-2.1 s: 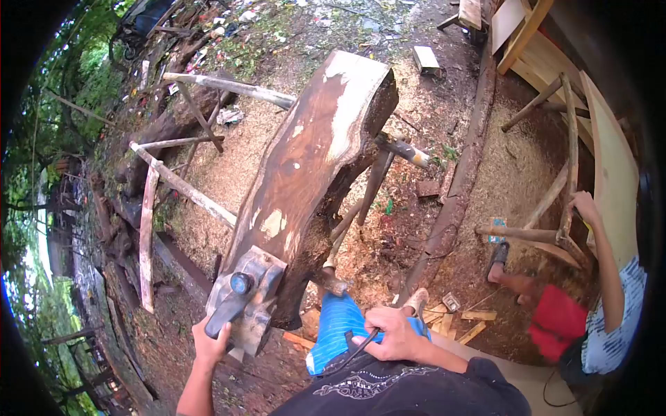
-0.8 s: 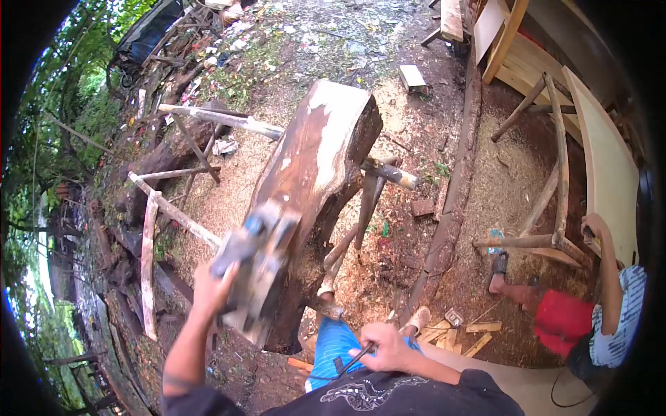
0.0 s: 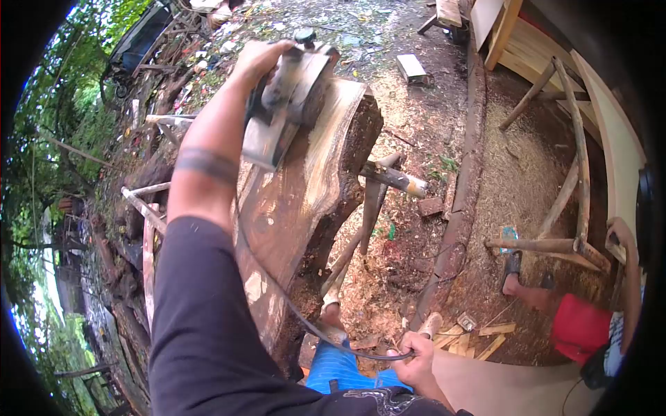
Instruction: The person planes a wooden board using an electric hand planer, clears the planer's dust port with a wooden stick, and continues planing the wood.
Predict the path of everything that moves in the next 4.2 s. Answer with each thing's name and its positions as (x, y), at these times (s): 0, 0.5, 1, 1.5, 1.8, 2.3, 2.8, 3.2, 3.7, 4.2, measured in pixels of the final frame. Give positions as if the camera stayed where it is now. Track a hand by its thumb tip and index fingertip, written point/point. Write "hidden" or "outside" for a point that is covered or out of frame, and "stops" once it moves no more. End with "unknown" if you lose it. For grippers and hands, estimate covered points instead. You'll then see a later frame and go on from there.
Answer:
electric hand planer: (291, 96) (221, 278) (226, 354) (278, 217) (261, 276) (244, 354) (295, 217) (339, 114) (230, 342) (248, 215)
black power cord: (338, 345) outside outside (337, 402) outside outside (389, 408) (371, 383) outside (346, 398)
left hand: (290, 45)/(278, 63) (203, 263)/(203, 257) (214, 379)/(207, 374) (276, 176)/(270, 183) unknown
right hand: (387, 352)/(409, 355) (336, 405)/(358, 402) (330, 414)/(349, 405) (376, 387)/(399, 384) unknown

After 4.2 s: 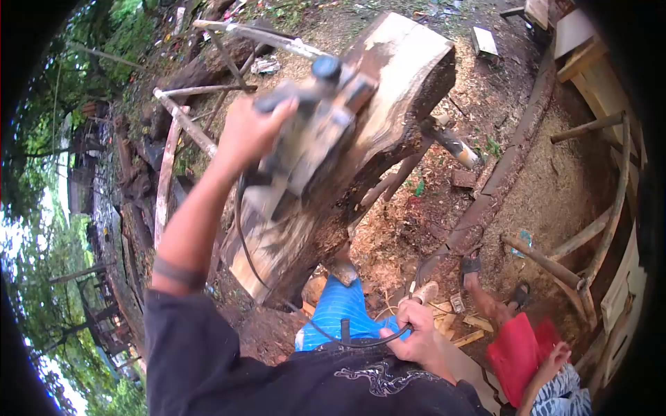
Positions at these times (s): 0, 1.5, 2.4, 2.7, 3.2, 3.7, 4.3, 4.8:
electric hand planer: (310, 130) (368, 114) (267, 270) (337, 194) (430, 81) (260, 266) (389, 56) (276, 199)
black power cord: (354, 345) (360, 339) (348, 375) (371, 359) (362, 340) (357, 384) (361, 319) (328, 364)
left hand: (294, 105)/(278, 126) (374, 75)/(353, 89) (245, 293)/(240, 285) (323, 195)/(309, 192) (449, 33)/(441, 30) (233, 283)/(230, 280) (393, 17)/(392, 10) (263, 166)/(248, 184)
right hand: (380, 332)/(407, 330) (398, 331)/(420, 338) (360, 364)/(381, 360) (391, 347)/(415, 348) (397, 351)/(415, 357) (364, 376)/(387, 372) (396, 323)/(416, 329) (358, 357)/(379, 357)

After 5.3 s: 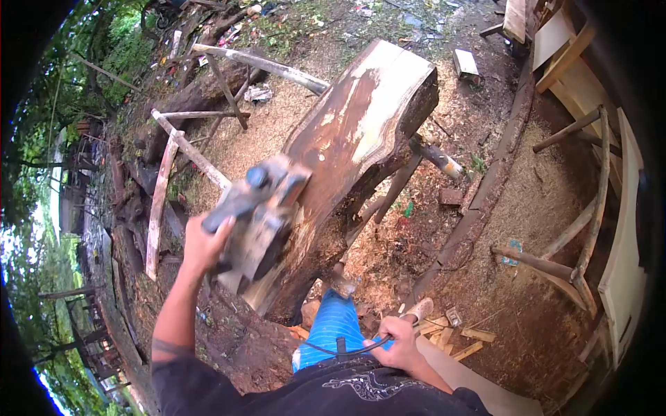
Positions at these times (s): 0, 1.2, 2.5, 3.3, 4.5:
electric hand planer: (258, 216) (219, 263) (255, 207) (330, 98) (284, 196)
black power cord: (354, 352) (327, 367) (325, 367) (341, 319) (365, 328)
left hand: (231, 221)/(225, 231) (197, 275)/(195, 280) (243, 180)/(242, 177) (334, 58)/(312, 75) (259, 198)/(252, 202)
right hand: (365, 343)/(388, 341) (334, 359)/(356, 354) (351, 360)/(376, 359) (381, 319)/(404, 322) (376, 319)/(400, 316)

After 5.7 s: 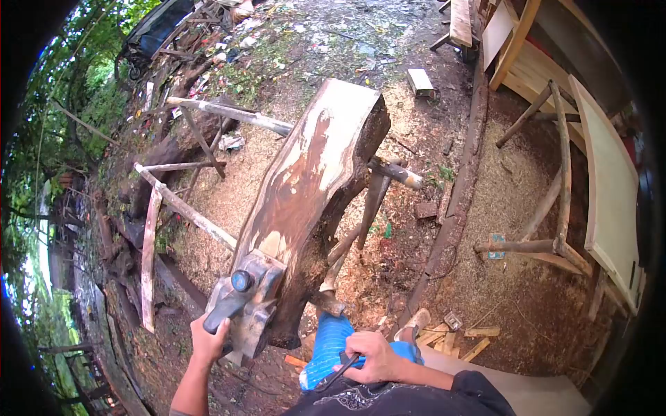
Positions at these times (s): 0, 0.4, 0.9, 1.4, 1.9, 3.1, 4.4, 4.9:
electric hand planer: (246, 302) (311, 182) (355, 113) (247, 311) (330, 175) (278, 236) (249, 258) (319, 108)
black power cord: (338, 373) (343, 372) (346, 330) (346, 392) (352, 382) (364, 384) (373, 382) (373, 338)
left hand: (227, 321)/(223, 321) (300, 167)/(285, 180) (370, 72)/(352, 84) (229, 329)/(222, 332) (329, 155)/(320, 159) (262, 241)/(256, 238) (226, 266)/(220, 268) (319, 66)/(315, 62)
right hand: (336, 368)/(359, 359) (369, 330)/(392, 326) (383, 327)/(406, 330) (335, 373)/(354, 362) (371, 342)/(397, 336) (345, 344)/(366, 333) (343, 338)/(367, 328) (370, 314)/(394, 318)

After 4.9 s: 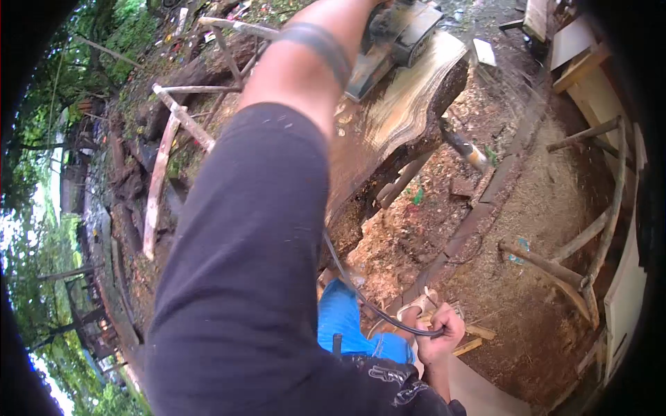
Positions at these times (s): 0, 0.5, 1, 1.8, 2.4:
electric hand planer: (393, 40) (289, 171) (243, 319) (251, 306) (264, 282)
black power cord: (380, 314) (352, 332) (335, 269) stops
left hand: outside (271, 146)/(286, 127) (234, 323)/(232, 300) (231, 319)/(229, 302) (239, 312)/(236, 296)
right hand: (412, 324)/(436, 333) (382, 364)/(403, 363) (259, 295)/(228, 269) (261, 247)/(266, 237) (352, 317)/(355, 302)

